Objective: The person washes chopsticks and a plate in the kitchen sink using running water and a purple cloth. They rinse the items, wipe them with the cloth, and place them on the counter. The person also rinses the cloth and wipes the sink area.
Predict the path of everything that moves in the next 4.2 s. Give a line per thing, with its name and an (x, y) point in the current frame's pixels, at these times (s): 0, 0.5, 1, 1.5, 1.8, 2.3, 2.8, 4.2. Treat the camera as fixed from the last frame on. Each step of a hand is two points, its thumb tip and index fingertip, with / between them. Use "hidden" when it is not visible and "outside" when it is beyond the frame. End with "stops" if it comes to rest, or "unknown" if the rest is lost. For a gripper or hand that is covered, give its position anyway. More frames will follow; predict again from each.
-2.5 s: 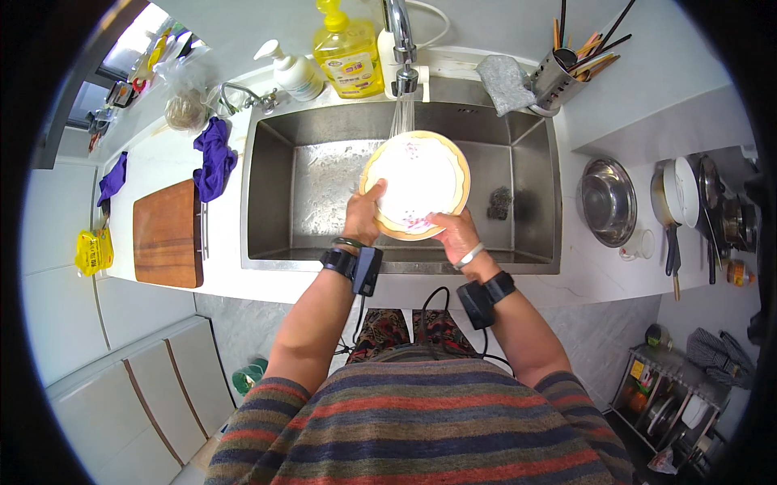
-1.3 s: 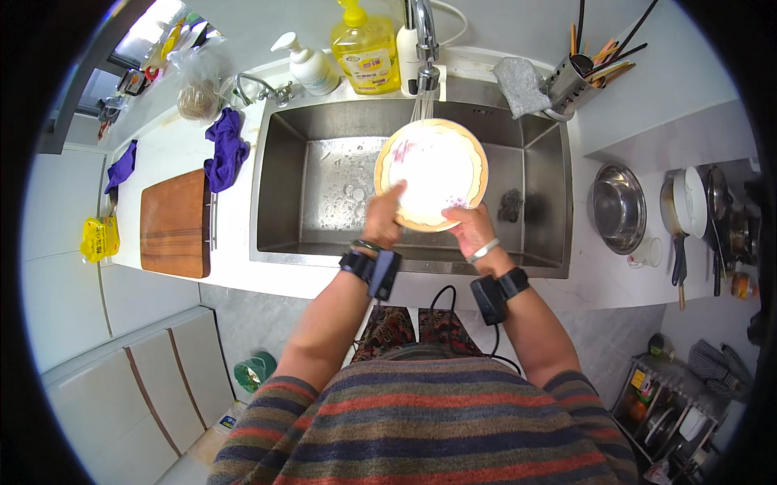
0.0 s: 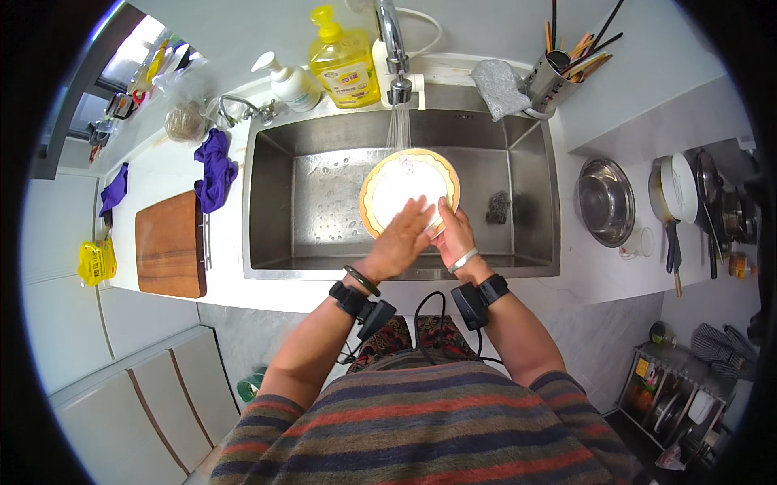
floral plate with yellow rim: (409, 194) (415, 193) (418, 193) (403, 197) (395, 199) (390, 197) (400, 197) (415, 194)
left hand: (429, 233)/(428, 203) (420, 217)/(412, 186) (389, 200)/(364, 171) (369, 208)/(380, 207) (361, 209)/(373, 207) (357, 207)/(366, 205) (377, 197)/(380, 198) (413, 210)/(397, 183)
right hand: (441, 201)/(431, 201) (454, 196)/(439, 194) (453, 197)/(439, 195) (392, 224)/(391, 189) (394, 202)/(394, 169) (423, 185)/(435, 161) (419, 217)/(420, 205) (432, 201)/(424, 199)

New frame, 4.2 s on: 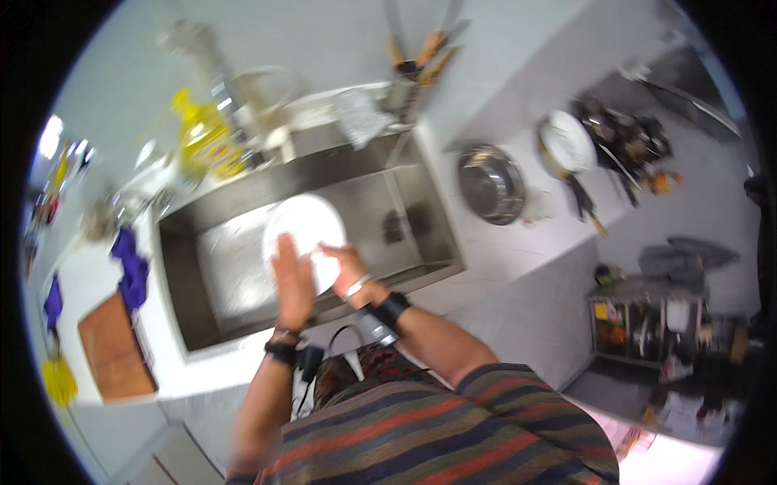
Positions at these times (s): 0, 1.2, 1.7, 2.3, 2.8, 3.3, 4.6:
floral plate with yellow rim: (305, 242) (277, 246) (262, 249) (281, 240) (292, 248) (269, 261) (307, 252)
left hand: (308, 258)/(287, 237) (268, 258)/(274, 250) (254, 257)/(256, 249) (288, 275)/(287, 262) (268, 263)/(268, 258) (246, 287)/(242, 267) (278, 273)/(293, 252)
right hand: (320, 244)/(313, 244) (277, 252)/(276, 229) (268, 239)/(262, 230) (273, 237)/(294, 218) (315, 252)/(311, 243) (300, 196)/(300, 186) (318, 256)/(301, 249)

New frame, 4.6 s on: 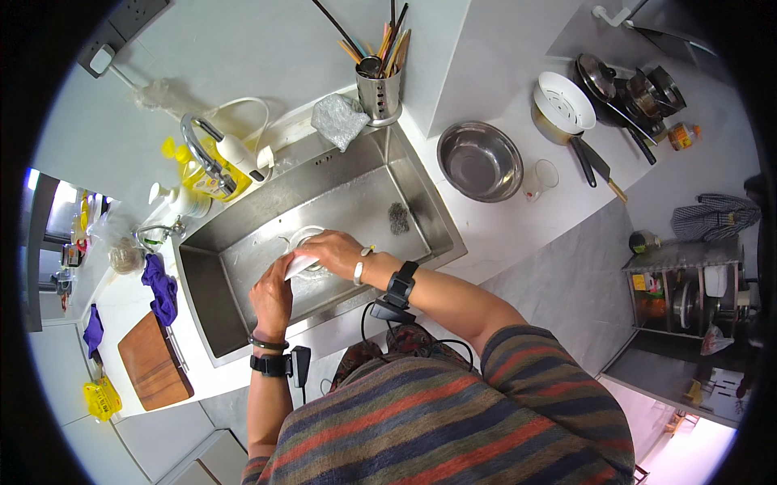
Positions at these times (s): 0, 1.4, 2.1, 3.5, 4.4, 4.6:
floral plate with yellow rim: (303, 255) (289, 273) (260, 242) (255, 299) (225, 277) (246, 275)
stainless steel basin: (480, 161) (480, 161) (480, 161) (429, 174) (382, 215) (400, 228)
left hand: (280, 276)/(290, 256) (268, 281)/(266, 264) (245, 275)/(237, 260) (225, 326)/(224, 303) (212, 306)/(203, 290) (242, 308)/(245, 294)
right hand: (316, 256)/(298, 252) (313, 264)/(298, 252) (295, 277)/(296, 273) (445, 206)/(456, 192) (428, 238)/(442, 203) (415, 260)/(411, 244)

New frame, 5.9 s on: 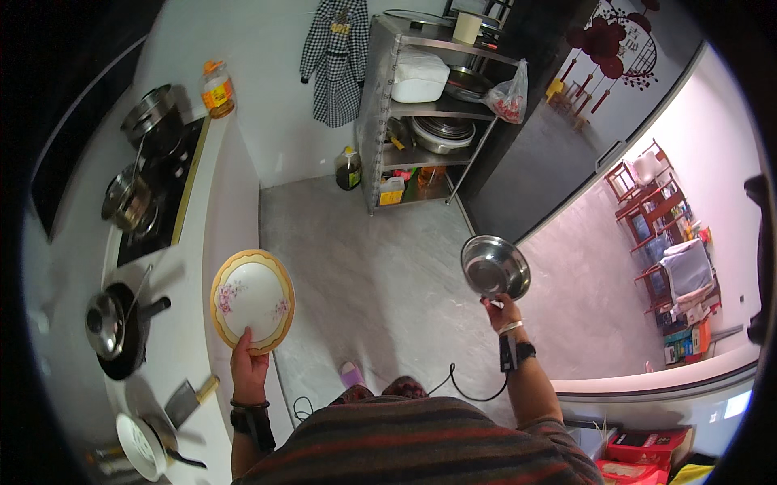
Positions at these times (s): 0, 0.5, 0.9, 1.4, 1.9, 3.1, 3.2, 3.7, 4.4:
floral plate with yellow rim: (253, 302) (258, 226) (280, 183) (298, 186) (274, 251) (298, 371) (290, 358) (276, 328) (275, 320)
stainless steel basin: (495, 269) (468, 168) (439, 148) (450, 148) hidden hidden hidden hidden hidden
white cabinet door: (243, 361) (243, 361) (243, 361) (243, 361) (243, 361) (253, 284) (258, 276) (255, 259) (279, 262)
left hand: (245, 330)/(245, 319) (252, 243)/(255, 240) (284, 191)/(283, 195) (299, 191)/(298, 202) (278, 264)/(279, 269) (314, 381)/(311, 381) (303, 368)/(302, 369) (281, 338)/(283, 340) (261, 351)/(270, 354)
right hand: (498, 294)/(492, 292) (472, 183)/(467, 187) (456, 150)/(454, 152) (449, 141)/(450, 146) (355, 210)/(352, 212) (288, 303)/(282, 302) (296, 273)/(289, 277) (291, 242)/(283, 248) (285, 310)/(281, 308)

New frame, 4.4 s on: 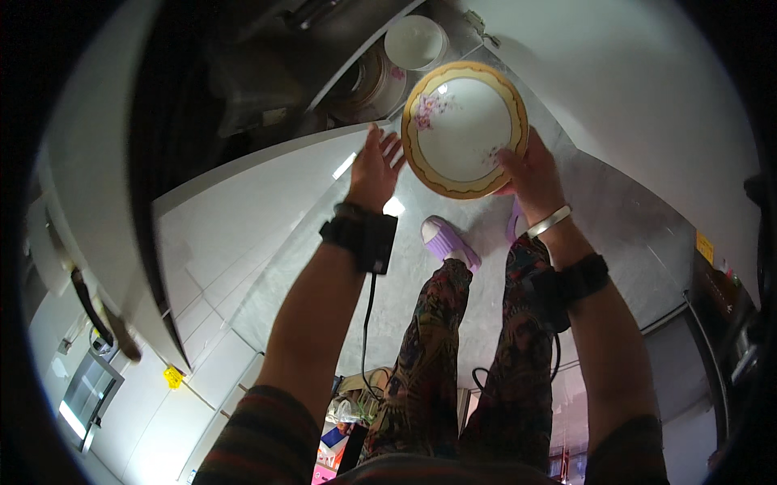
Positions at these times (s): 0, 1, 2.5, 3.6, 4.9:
floral plate with yellow rim: (465, 130) (433, 101) hidden hidden hidden
cleaver with wooden handle: hidden hidden hidden (81, 290) (725, 388)
left hand: (373, 123)/(386, 128) (363, 91)/(358, 83) (368, 101)/(362, 98) (147, 301)/(153, 307) outside/(545, 456)
right hand: (503, 151)/(503, 129) (453, 111)/(453, 92) (497, 166)/(492, 156) (526, 340)/(521, 309) (688, 388)/(697, 378)

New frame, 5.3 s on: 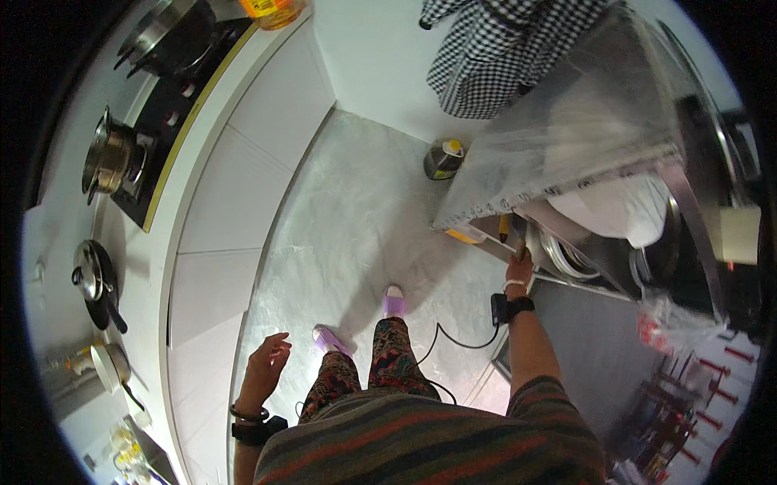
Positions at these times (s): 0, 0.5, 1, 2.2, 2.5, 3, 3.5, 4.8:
cooking oil bottle with orange cap: (272, 10) hidden hidden outside outside (317, 20) (394, 162) (414, 139)
left hand: (287, 351)/(285, 336) (299, 359)/(298, 345) (306, 342)/(304, 325) (213, 251)/(205, 238) (221, 258)/(212, 248) (227, 267)/(223, 249) (264, 269)/(262, 258) (287, 243)/(281, 231)
right hand: (510, 254)/(524, 245) (513, 225)/(515, 221) (521, 230)/(524, 229) outside outside outside (402, 157)/(405, 144) (410, 202)/(410, 196)

